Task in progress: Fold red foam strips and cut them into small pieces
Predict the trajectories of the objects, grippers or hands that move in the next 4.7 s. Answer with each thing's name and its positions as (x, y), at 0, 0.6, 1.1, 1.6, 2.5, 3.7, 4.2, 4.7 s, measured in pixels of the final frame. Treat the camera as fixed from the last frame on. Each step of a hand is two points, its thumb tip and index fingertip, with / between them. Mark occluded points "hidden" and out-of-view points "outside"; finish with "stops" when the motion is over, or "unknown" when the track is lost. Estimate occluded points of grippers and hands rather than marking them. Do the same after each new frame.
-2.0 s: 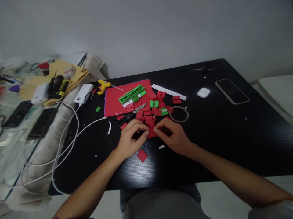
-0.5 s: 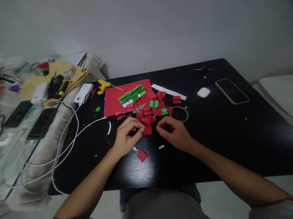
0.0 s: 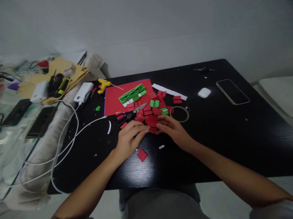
black-handled scissors: (134, 112) (134, 112) (134, 112) (134, 112) (134, 113) (136, 108) (144, 119) (146, 123)
folded red foam strip: (152, 124) (154, 126) (155, 132) (155, 136) (161, 121) (165, 117) (171, 111) (171, 115)
left hand: (146, 131)/(150, 128) (149, 130)/(147, 122) (150, 132)/(148, 126) (151, 132)/(149, 125) (128, 121)/(125, 117) (138, 125)/(134, 122) (141, 129)/(134, 130) (138, 133)/(133, 135)
right hand: (155, 125)/(156, 119) (155, 132)/(155, 120) (153, 141)/(157, 129) (151, 137)/(152, 133) (159, 120)/(159, 120) (164, 115)/(164, 113) (172, 109)/(173, 106) (170, 111)/(170, 109)

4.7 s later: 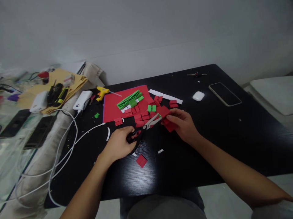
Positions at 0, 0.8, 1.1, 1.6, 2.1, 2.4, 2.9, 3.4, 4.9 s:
folded red foam strip: (167, 119) (163, 123) stops
right hand: (166, 116)/(166, 114) (160, 121)/(161, 120) stops

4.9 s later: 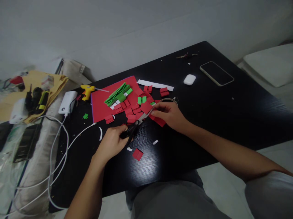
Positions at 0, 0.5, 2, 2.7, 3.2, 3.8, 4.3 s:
black-handled scissors: (136, 123) (136, 122) (132, 118) stops
folded red foam strip: (153, 114) (153, 115) (146, 124) (143, 127) stops
left hand: (132, 134)/(128, 138) (131, 134)/(129, 138) (145, 134)/(137, 131) (142, 133)/(133, 132) stops
right hand: (150, 113)/(149, 112) (150, 113)/(149, 112) (143, 128)/(143, 117) (143, 129)/(141, 118) (144, 127)/(141, 117) (144, 130)/(149, 116) (145, 128)/(154, 118)

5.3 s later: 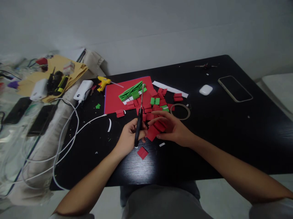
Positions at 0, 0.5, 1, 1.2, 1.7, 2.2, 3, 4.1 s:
black-handled scissors: (140, 113) (136, 114) (137, 115) (133, 110) (140, 115) (141, 115) (143, 117) (148, 123)
folded red foam strip: (155, 129) (155, 122) (149, 124) (148, 126) (150, 129) (152, 129) (167, 104) (162, 110)
left hand: (149, 134)/(145, 128) (150, 130)/(143, 125) (151, 131)/(142, 126) (148, 129)/(140, 125) (152, 133)/(143, 128) (150, 130)/(141, 127) (138, 131)/(132, 132) (144, 133)/(136, 134)
right hand: (156, 139)/(152, 114) (156, 129)/(153, 114) (152, 132)/(149, 114) (152, 131)/(151, 114) (154, 132)/(150, 126) (152, 131)/(153, 133) (170, 105)/(172, 104) (163, 115)/(164, 111)

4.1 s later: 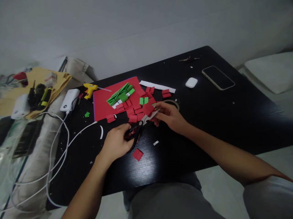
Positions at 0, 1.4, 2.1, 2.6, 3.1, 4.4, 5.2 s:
black-handled scissors: (140, 124) (138, 124) (138, 125) (138, 124) (138, 124) (138, 124) (109, 106)
left hand: (136, 135)/(129, 137) (135, 135)/(130, 138) (136, 136)/(129, 140) (135, 136)/(130, 140) (135, 135)/(130, 139) (134, 134)/(132, 139) (115, 116)/(111, 123)

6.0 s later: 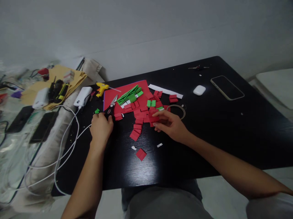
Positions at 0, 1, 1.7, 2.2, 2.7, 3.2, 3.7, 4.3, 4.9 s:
folded red foam strip: (154, 118) (150, 132) (148, 131) (148, 132) (149, 132) (149, 132) (150, 131) (150, 134) (152, 134)
left hand: (111, 115)/(106, 114) (146, 127)/(148, 126) (148, 130)/(144, 125) (149, 129)/(147, 126) (149, 131)/(148, 133) (150, 129)/(147, 134) (149, 132)/(147, 134) (149, 132)/(147, 134) (138, 123)/(137, 124)
right hand: (153, 125)/(153, 118) (150, 137)/(157, 128) (149, 135)/(151, 133) (149, 135)/(149, 133) (149, 134)/(153, 127) (149, 135)/(152, 127) (149, 133)/(152, 127) (149, 134)/(150, 136) (153, 133)/(152, 133)

